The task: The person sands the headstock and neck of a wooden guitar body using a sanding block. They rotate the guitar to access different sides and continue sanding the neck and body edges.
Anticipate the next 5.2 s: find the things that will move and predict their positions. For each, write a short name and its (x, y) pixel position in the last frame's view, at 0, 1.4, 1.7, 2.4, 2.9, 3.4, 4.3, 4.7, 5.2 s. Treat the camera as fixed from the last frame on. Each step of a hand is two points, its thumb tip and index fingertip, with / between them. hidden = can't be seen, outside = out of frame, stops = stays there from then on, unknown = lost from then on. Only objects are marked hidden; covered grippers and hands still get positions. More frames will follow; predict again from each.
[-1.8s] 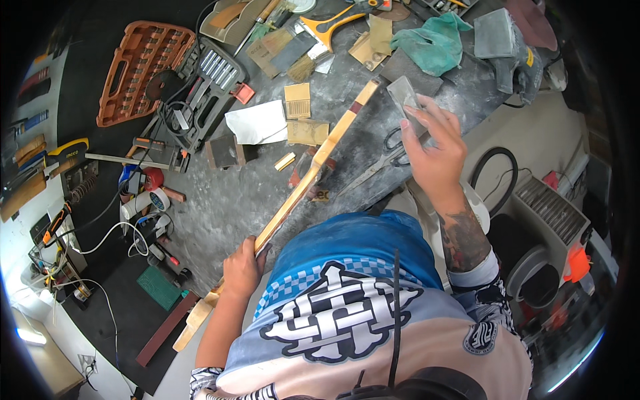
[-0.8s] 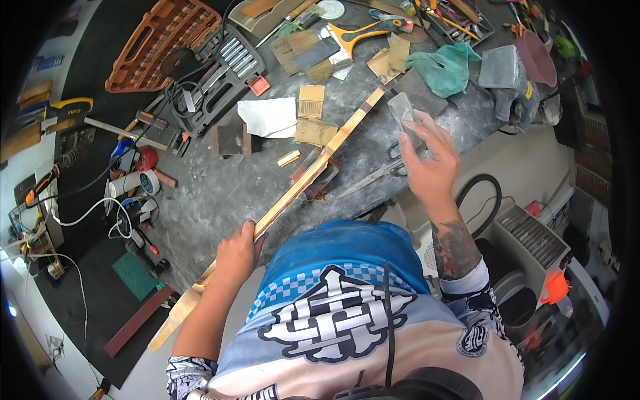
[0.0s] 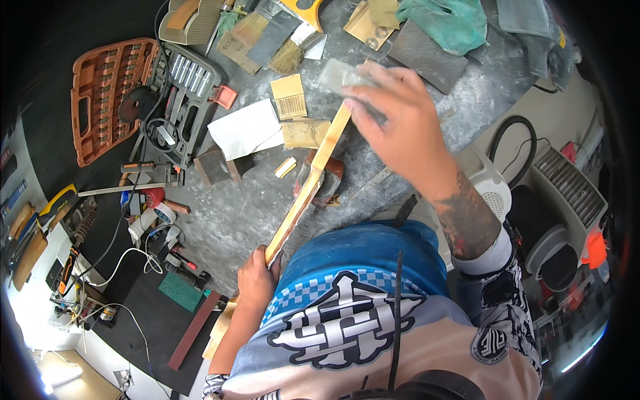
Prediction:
grey sanding block: (350, 84) (335, 108) (338, 103) (313, 151) (308, 157) (308, 160) (315, 148) (320, 131) (309, 156)
right hand: (355, 109)/(349, 91) (340, 149)/(339, 134) (344, 144)/(343, 132) (333, 164)/(331, 150) (333, 166)/(328, 153) (337, 161)/(334, 148) (336, 162)/(333, 150) (335, 157)/(332, 143) (330, 172)/(325, 157)

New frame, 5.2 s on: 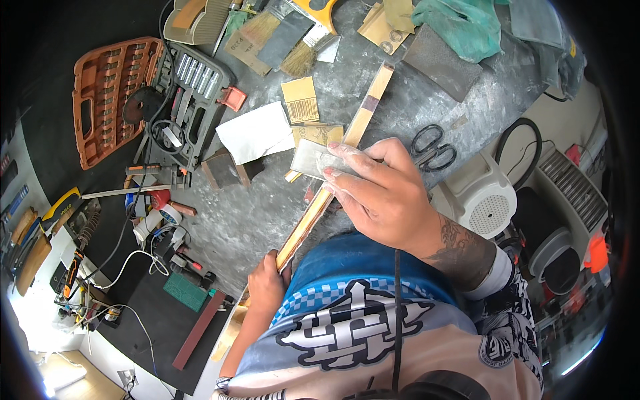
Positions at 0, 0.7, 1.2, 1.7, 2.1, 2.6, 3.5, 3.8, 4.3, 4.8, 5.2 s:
grey sanding block: (321, 163) (326, 145) (337, 129) (332, 140) (339, 127) (331, 147) (333, 142) (324, 159) (325, 152) (331, 142) (324, 166)
right hand: (342, 178)/(338, 164) (341, 178)/(337, 167) (349, 163)/(343, 150) (349, 166)/(342, 152) (350, 171)/(341, 161) (354, 165)/(346, 154) (356, 158)/(349, 149) (351, 173)/(339, 160) (349, 170)/(342, 158) (348, 165)/(347, 154) (346, 174)/(343, 164)

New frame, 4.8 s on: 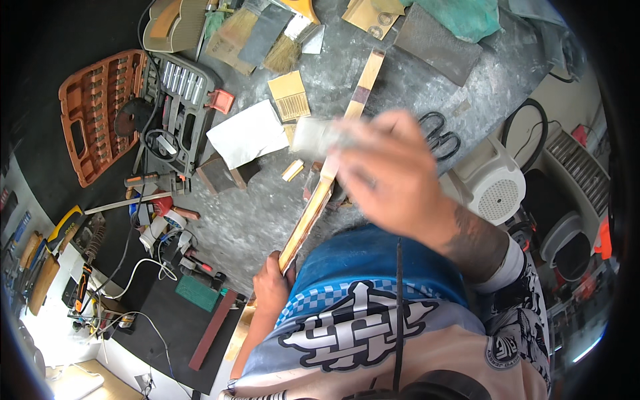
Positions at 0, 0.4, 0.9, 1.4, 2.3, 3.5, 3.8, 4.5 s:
grey sanding block: (323, 139) (317, 165) (324, 140) (332, 119) (356, 49) (320, 158) (322, 140) (315, 156)
right hand: (343, 163)/(341, 151) (342, 172)/(337, 162) (346, 161)/(341, 153) (345, 156)/(341, 143) (369, 77)/(364, 65) (340, 170)/(340, 156) (342, 156)/(339, 144) (341, 169)/(337, 160)

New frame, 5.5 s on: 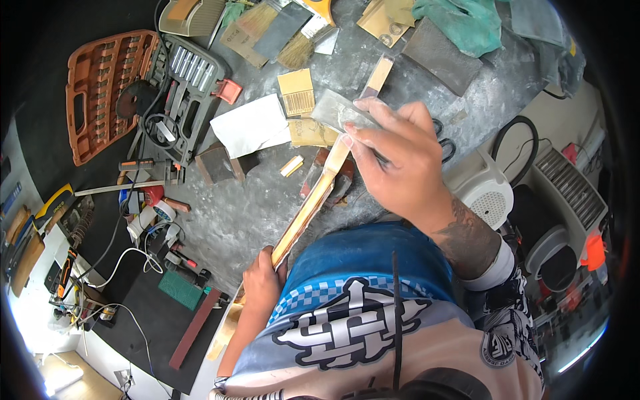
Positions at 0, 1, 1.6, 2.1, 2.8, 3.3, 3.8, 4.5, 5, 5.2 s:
grey sanding block: (341, 115) (369, 75) (359, 82) (326, 157) (324, 154) (331, 135) (331, 150) (375, 58) (347, 103) (345, 110)
small wooden guitar: (320, 186) (318, 192) (306, 202) (306, 210) (308, 210) (312, 205) (310, 206) (312, 204) stops
right hand: (352, 158)/(347, 145) (377, 110)/(377, 99) (364, 122)/(362, 109) (352, 171)/(347, 155) (351, 166)/(347, 151) (354, 159)/(350, 143) (346, 171)/(351, 151) (380, 99)/(381, 83) (362, 142)/(362, 124) (364, 138)/(363, 122)

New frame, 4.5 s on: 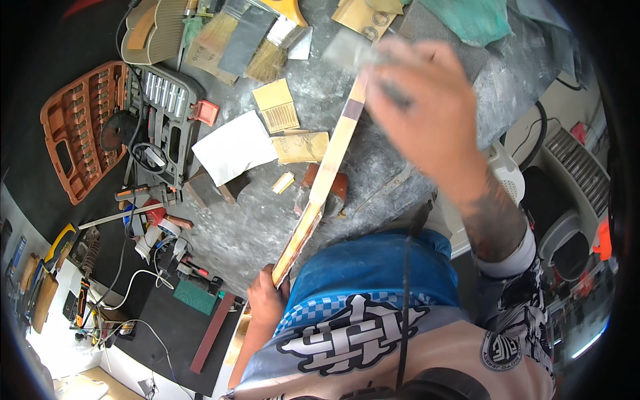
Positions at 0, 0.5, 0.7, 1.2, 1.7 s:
grey sanding block: (357, 56) (329, 116) (328, 124) (350, 73) (331, 102)
right hand: (368, 105)/(367, 87) (350, 158)/(348, 140) (353, 153)/(350, 137) (360, 129)/(358, 108) (348, 157)/(345, 140)

